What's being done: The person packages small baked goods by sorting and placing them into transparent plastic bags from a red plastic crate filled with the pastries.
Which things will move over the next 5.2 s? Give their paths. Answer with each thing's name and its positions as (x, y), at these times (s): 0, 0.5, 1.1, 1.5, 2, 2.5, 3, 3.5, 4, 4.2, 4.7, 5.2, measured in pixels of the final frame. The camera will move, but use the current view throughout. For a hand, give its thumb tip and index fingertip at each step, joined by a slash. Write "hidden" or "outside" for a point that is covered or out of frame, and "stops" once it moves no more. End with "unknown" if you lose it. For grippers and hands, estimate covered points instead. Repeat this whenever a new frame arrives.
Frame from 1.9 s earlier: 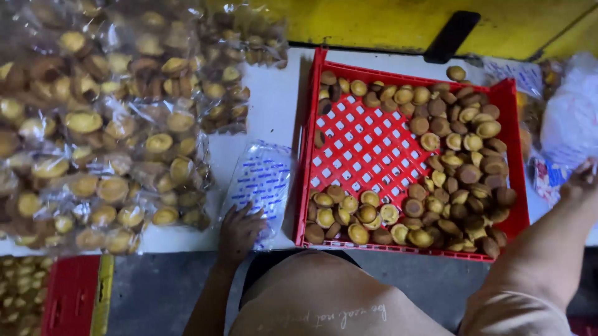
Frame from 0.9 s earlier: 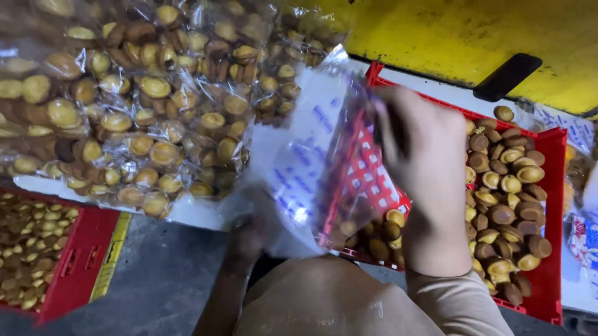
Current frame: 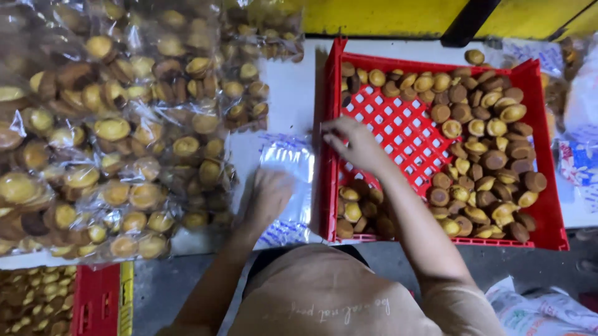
small clear plastic bag: hidden hidden (364, 207) (362, 221) (345, 226) (397, 194) (391, 168) (426, 160) (429, 157) (435, 160) (444, 160) (399, 162)
handful of round pastries: hidden hidden hidden (446, 76) (445, 68) (454, 95) (395, 150) (422, 161) (424, 158) (427, 162) (441, 159) (399, 164)
left hand: (293, 189)/(295, 180) (296, 189)/(296, 187) (343, 202)/(349, 192) (323, 226)/(342, 211) (315, 221)/(324, 214) (378, 165)/(389, 164) (406, 160)/(412, 148) (413, 163)/(435, 145) (412, 166)/(428, 140) (420, 171)/(435, 142) (425, 169)/(451, 136) (389, 145)/(403, 141)
right hand: (325, 136)/(321, 127) (309, 195)/(307, 180) (441, 131)/(461, 121) (441, 85)/(440, 68) (432, 86)/(443, 64) (433, 110)/(451, 90) (386, 174)/(385, 158) (468, 153)/(464, 138) (448, 162)/(457, 156) (462, 151)/(462, 141) (481, 139)/(490, 130) (410, 160)/(413, 153)

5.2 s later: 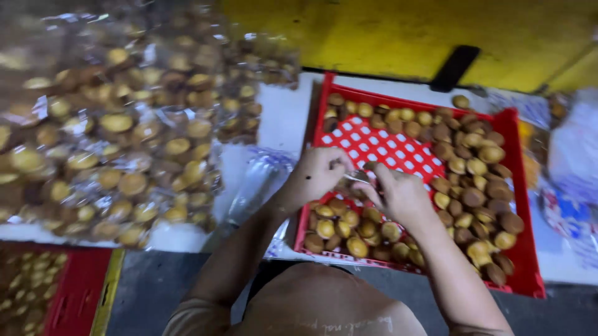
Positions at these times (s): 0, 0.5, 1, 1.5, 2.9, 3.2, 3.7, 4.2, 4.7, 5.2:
small clear plastic bag: (353, 185) (186, 106) hidden hidden hidden hidden hidden hidden hidden hidden
small clear plastic bag: hidden hidden hidden hidden (336, 231) (326, 239) (312, 234) (355, 214) (355, 199) (404, 202)
handful of round pastries: (353, 187) (184, 108) hidden hidden hidden hidden hidden hidden hidden hidden
handful of round pastries: hidden hidden hidden hidden (411, 126) (400, 109) (393, 97) (379, 108) (363, 182) (400, 200)
left hand: (344, 168)/(357, 165) (180, 100)/(184, 96) (266, 221)/(268, 218) (267, 206)/(264, 203) (303, 229)/(319, 221) (290, 234)/(305, 225) (278, 219)/(296, 213) (326, 200)/(346, 196) (357, 191)/(371, 177) (386, 206)/(407, 185)
right hand: (363, 184)/(369, 178) (330, 177)/(323, 172) (312, 186)/(308, 185) (270, 213)/(265, 190) (412, 132)/(418, 117) (389, 116)/(401, 102) (381, 107)/(395, 87) (372, 121)/(379, 96) (361, 201)/(359, 181) (484, 182)/(487, 182)

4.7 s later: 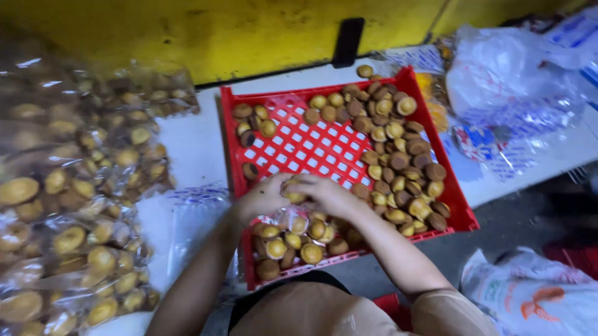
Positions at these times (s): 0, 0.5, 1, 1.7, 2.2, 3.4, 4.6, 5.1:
small clear plastic bag: (293, 210) (337, 198) (344, 191) (308, 208) (226, 244) hidden hidden hidden
small clear plastic bag: hidden hidden hidden hidden hidden hidden (314, 243) (288, 250)
handful of round pastries: (294, 191) (333, 198) (341, 195) (308, 208) (228, 247) hidden hidden hidden
left hand: (292, 202)/(301, 182) (322, 209)/(335, 181) (333, 207)/(342, 173) (295, 213)/(312, 181) (218, 240)/(221, 229) (205, 247)/(200, 245) (280, 244)/(293, 230) (251, 250)/(265, 240)
right hand: (299, 210)/(289, 192) (403, 147)/(405, 146) (362, 180)/(362, 174) (318, 211)/(314, 196) (242, 234)/(238, 231) (201, 260)/(185, 243) (435, 175)/(432, 162) (418, 165)/(427, 156)

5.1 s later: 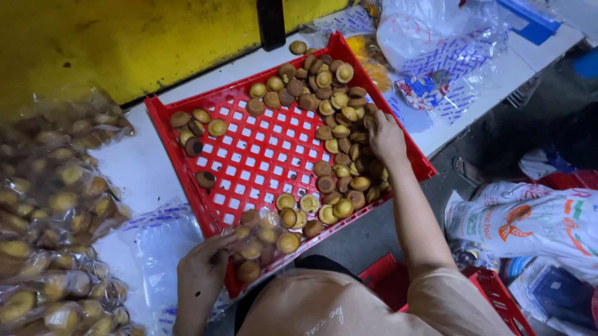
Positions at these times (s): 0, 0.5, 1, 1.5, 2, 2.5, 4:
small clear plastic bag: (260, 238) (248, 236) (252, 240) (273, 224) (295, 196) (263, 190) (263, 190)
handful of round pastries: (370, 116) (370, 109) (362, 123) (317, 173) (315, 142) (258, 183) hidden
left hand: (223, 248)/(235, 235) (205, 257)/(219, 241) (202, 259)/(222, 240) (240, 233)/(254, 216) (274, 203)/(277, 185) (245, 187)/(250, 169) (246, 177)/(245, 163)
right hand: (368, 122)/(375, 111) (363, 122)/(376, 104) (349, 140)/(356, 113) (323, 188)/(310, 167) (314, 163)/(308, 127) (278, 189)/(249, 180) (263, 180)/(266, 179)

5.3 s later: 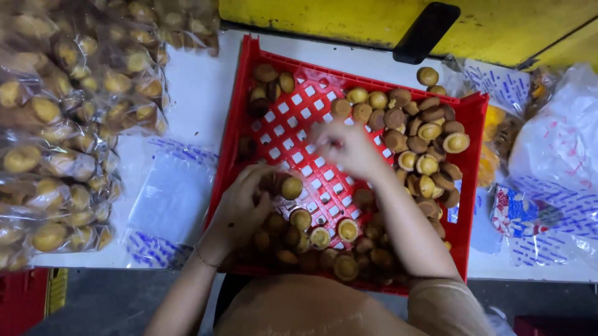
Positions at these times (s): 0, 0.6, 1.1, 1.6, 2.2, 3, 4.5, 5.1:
small clear plastic bag: (288, 187) (276, 193) (226, 100) (184, 57) stops
small clear plastic bag: hidden hidden hidden hidden hidden (290, 231) (240, 237) (265, 236)
handful of round pastries: (286, 187) (254, 143) (224, 101) (184, 60) stops
handful of round pastries: hidden hidden hidden hidden hidden hidden (308, 119) (326, 134)
left hand: (266, 197)/(280, 169) (264, 188)/(273, 160) (210, 91)/(212, 92) (186, 136)/(177, 120) (188, 236)/(184, 226) (254, 253)/(256, 268) (201, 236)/(210, 229) (224, 241)/(232, 234)
right hand: (319, 150)/(318, 149) (275, 181)/(279, 175) (325, 182)/(319, 173) (317, 216)/(312, 207) (255, 251)/(249, 241) (303, 203)/(298, 211) (295, 124)/(309, 112) (313, 139)/(329, 126)

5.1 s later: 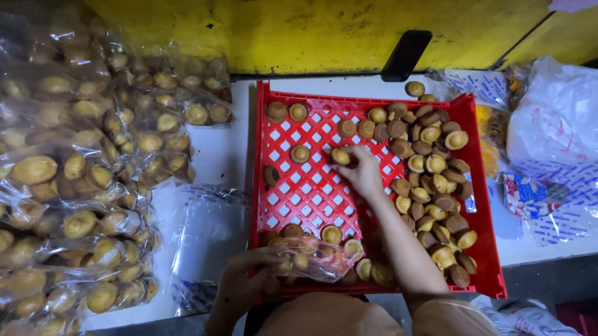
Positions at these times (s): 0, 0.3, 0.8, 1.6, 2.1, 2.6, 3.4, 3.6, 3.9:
small clear plastic bag: (313, 259) (326, 271) (318, 278) (324, 269) (321, 275) (336, 289) (285, 291) (299, 258) (320, 224)
handful of round pastries: (342, 157) (340, 130) (283, 169) (342, 167) (339, 170) (334, 172) (273, 107) (286, 99) (362, 143)
left hand: (276, 270)/(283, 262) (286, 277)/(297, 265) (273, 286)/(284, 279) (296, 249)/(316, 242) (292, 263)/(311, 257) (310, 274)/(325, 272) (265, 274)/(284, 267) (267, 249)/(285, 239) (301, 215)/(316, 202)
right hand: (333, 164)/(345, 149) (337, 135)/(344, 117) (271, 181)/(286, 159) (344, 183)/(355, 150) (363, 166)/(369, 150) (331, 187)/(328, 164) (263, 122)/(269, 98) (279, 114)/(293, 87) (346, 164)/(367, 134)

